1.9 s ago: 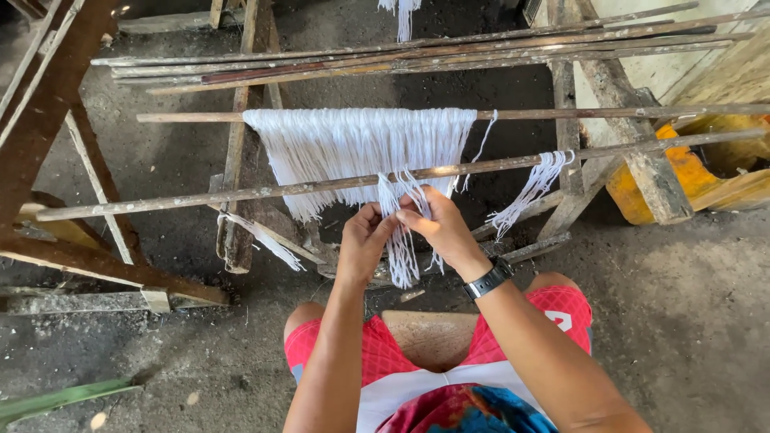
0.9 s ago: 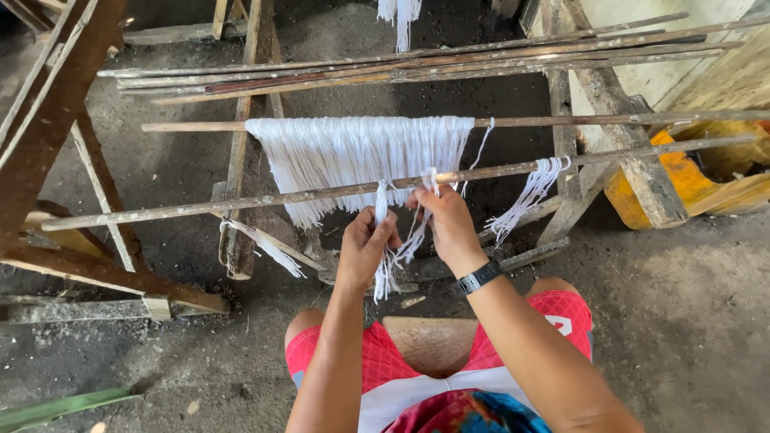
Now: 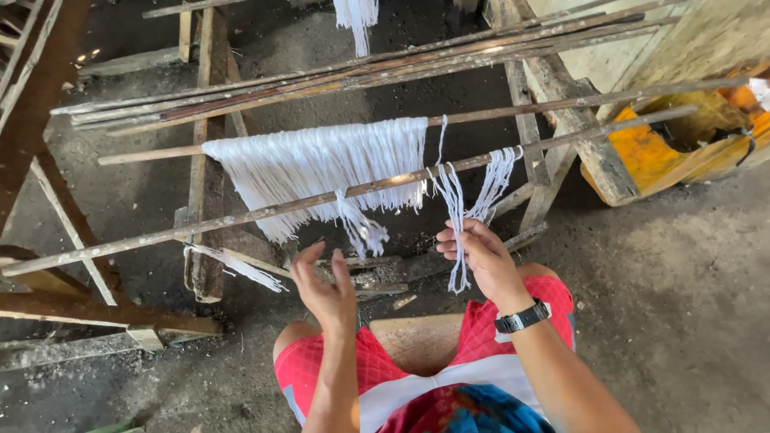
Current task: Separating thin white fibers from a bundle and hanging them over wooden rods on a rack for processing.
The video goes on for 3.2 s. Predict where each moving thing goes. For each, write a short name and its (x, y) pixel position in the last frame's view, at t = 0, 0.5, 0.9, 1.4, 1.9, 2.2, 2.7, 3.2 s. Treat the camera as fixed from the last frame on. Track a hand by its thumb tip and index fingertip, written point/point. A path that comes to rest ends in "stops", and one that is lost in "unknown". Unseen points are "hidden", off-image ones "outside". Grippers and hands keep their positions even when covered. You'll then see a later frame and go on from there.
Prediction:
long speckled wooden rod: (367, 188) (367, 188) (367, 188) (367, 188) (367, 188) (367, 188) (350, 191) (341, 194)
white fiber bundle: (493, 184) (493, 184) (498, 173) (488, 185) (488, 190) (481, 188) (477, 191) (476, 195)
loose white fiber strands: (456, 226) (451, 230) (474, 175) (469, 170) (477, 169) (476, 183) hidden hidden
left hand: (331, 252)/(321, 242) (460, 218)/(464, 208) (489, 190)/(481, 189) (469, 180)/(473, 182) (474, 176)/(477, 171) (457, 201)/(463, 180) (398, 199)/(388, 172) (382, 137)/(378, 118)
right hand: (460, 235)/(448, 224) (458, 257)/(455, 244) (519, 173)/(517, 157) (517, 171)/(512, 159) (512, 178)/(510, 159) (498, 181)/(516, 155) (492, 162)/(506, 159) (500, 161)/(501, 167)

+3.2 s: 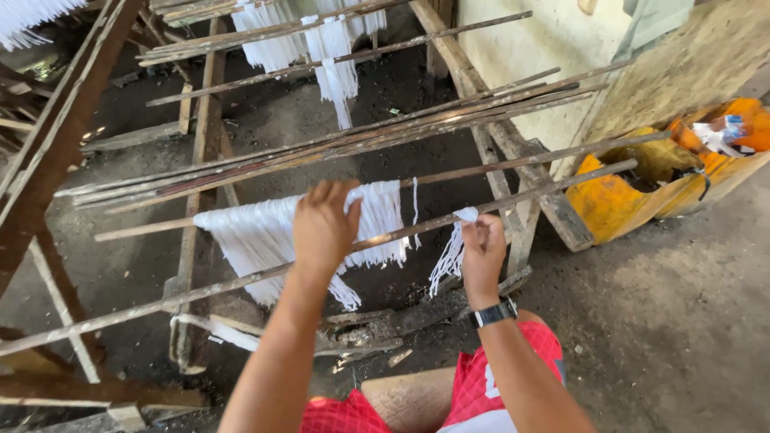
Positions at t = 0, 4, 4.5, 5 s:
white fiber bundle: (452, 250) (458, 264) (466, 261) (461, 271)
right hand: (469, 219)/(471, 224) (488, 223)/(491, 223) (490, 229)/(491, 228) (483, 218)/(478, 216)

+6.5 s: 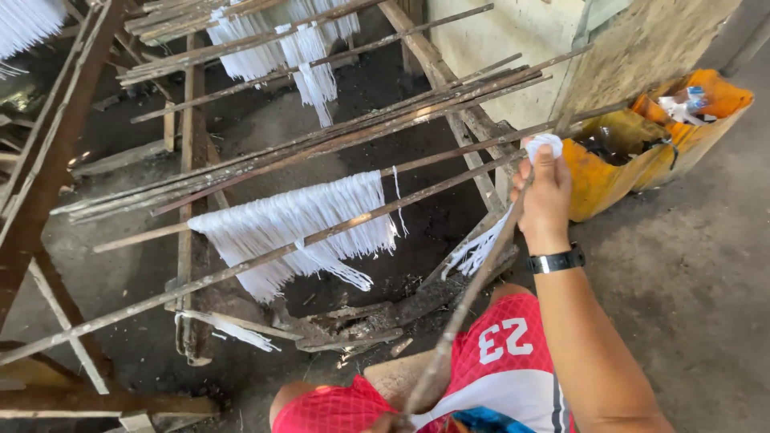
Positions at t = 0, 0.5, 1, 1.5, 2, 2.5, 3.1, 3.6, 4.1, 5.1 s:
long speckled wooden rod: (307, 242) (307, 242) (307, 242) (307, 242) (307, 242) (307, 242) (307, 242) (337, 229) (342, 238) (345, 232)
thin wooden rod: (475, 286) (375, 189) outside outside (326, 30) (356, 58) (277, 73) stops
small white fiber bundle: (331, 265) (331, 265) (331, 265) (331, 265) (331, 265) (331, 265) (331, 265) (331, 265) (354, 271) (389, 266)
white fiber bundle: (499, 223) (420, 188) outside (363, 46) (365, 66) (370, 96) (355, 82) stops
left hand: (391, 417)/(396, 420) (331, 233)/(333, 245) outside outside/(268, 9) (301, 42)/(288, 47) (328, 76)/(326, 62) (368, 109)/(358, 107) (282, 238)/(280, 252) (299, 242)/(294, 258) (378, 244)/(376, 243)
right hand: (550, 147)/(525, 142) (410, 252)/(399, 252) (526, 158)/(529, 138) (528, 188)/(525, 167) (553, 268)/(548, 243) (548, 250)/(544, 225) (519, 167)/(519, 152) (525, 171)/(517, 169) (341, 262)/(343, 251) (390, 250)/(388, 244)

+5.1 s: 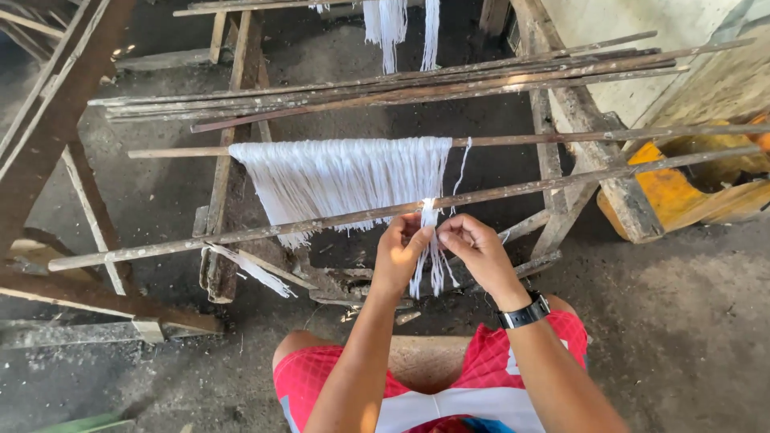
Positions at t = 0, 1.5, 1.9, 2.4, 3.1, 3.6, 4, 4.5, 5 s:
small white fiber bundle: (427, 247) (421, 244) (422, 245) (417, 244) (409, 249) (407, 253) (410, 251) (411, 252) (408, 246)
loose white fiber strands: hidden hidden hidden hidden (461, 246) (469, 257) (469, 253) (460, 255) (477, 250)
left hand: (431, 226)/(426, 224) (425, 222)/(423, 226) (429, 219)/(425, 228) (425, 223)/(422, 237) (421, 225)/(419, 235) (429, 228)/(430, 231) (436, 234)/(434, 245) (424, 228)/(421, 236) (414, 228)/(414, 233)
right hand: (441, 235)/(440, 228) (431, 230)/(432, 216) (442, 222)/(443, 215) (430, 233)/(431, 220) (480, 206)/(480, 201) (455, 250)/(445, 234) (477, 235)/(453, 229) (447, 250)/(442, 239) (488, 237)/(465, 223)

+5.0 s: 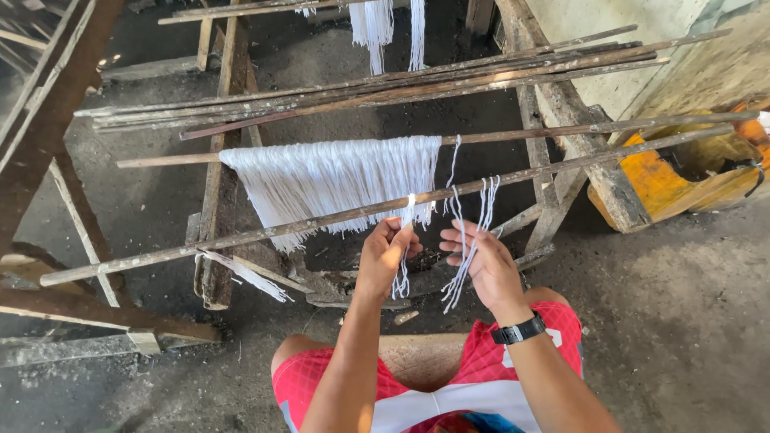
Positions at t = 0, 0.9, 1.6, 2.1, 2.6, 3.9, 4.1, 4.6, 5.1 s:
loose white fiber strands: (470, 244) (449, 226) (495, 235) (504, 237) (500, 192) (505, 208) stops
right hand: (481, 231)/(457, 219) (423, 241)/(424, 227) (489, 232)/(482, 222) (507, 240)/(493, 222) (488, 214)/(502, 186) (428, 222)/(427, 221) (437, 211)/(429, 210) (421, 223)/(419, 222) (422, 233)/(424, 221)

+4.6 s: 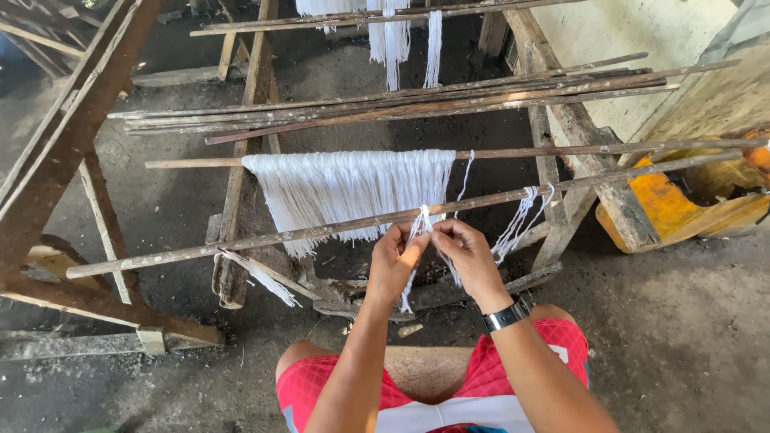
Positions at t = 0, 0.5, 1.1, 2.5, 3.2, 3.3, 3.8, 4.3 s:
small white fiber bundle: (416, 247) (425, 254) (425, 254) (412, 252) (415, 256) (415, 254) (418, 256) (407, 262)
loose white fiber strands: hidden hidden hidden (450, 246) (465, 250) (463, 254) (445, 248) (469, 245)
left hand: (426, 234)/(424, 233) (428, 235)/(425, 239) (424, 236)/(427, 245) (420, 240)/(418, 243) (416, 233)/(418, 241) (417, 233)/(418, 241) (422, 237)/(424, 244) (413, 243)/(415, 250)
right hand: (433, 233)/(431, 232) (433, 242)/(436, 231) (434, 248)/(433, 240) (433, 243)/(441, 242) (463, 231)/(462, 216) (453, 241)/(449, 225) (428, 238)/(418, 228) (475, 222)/(475, 215)

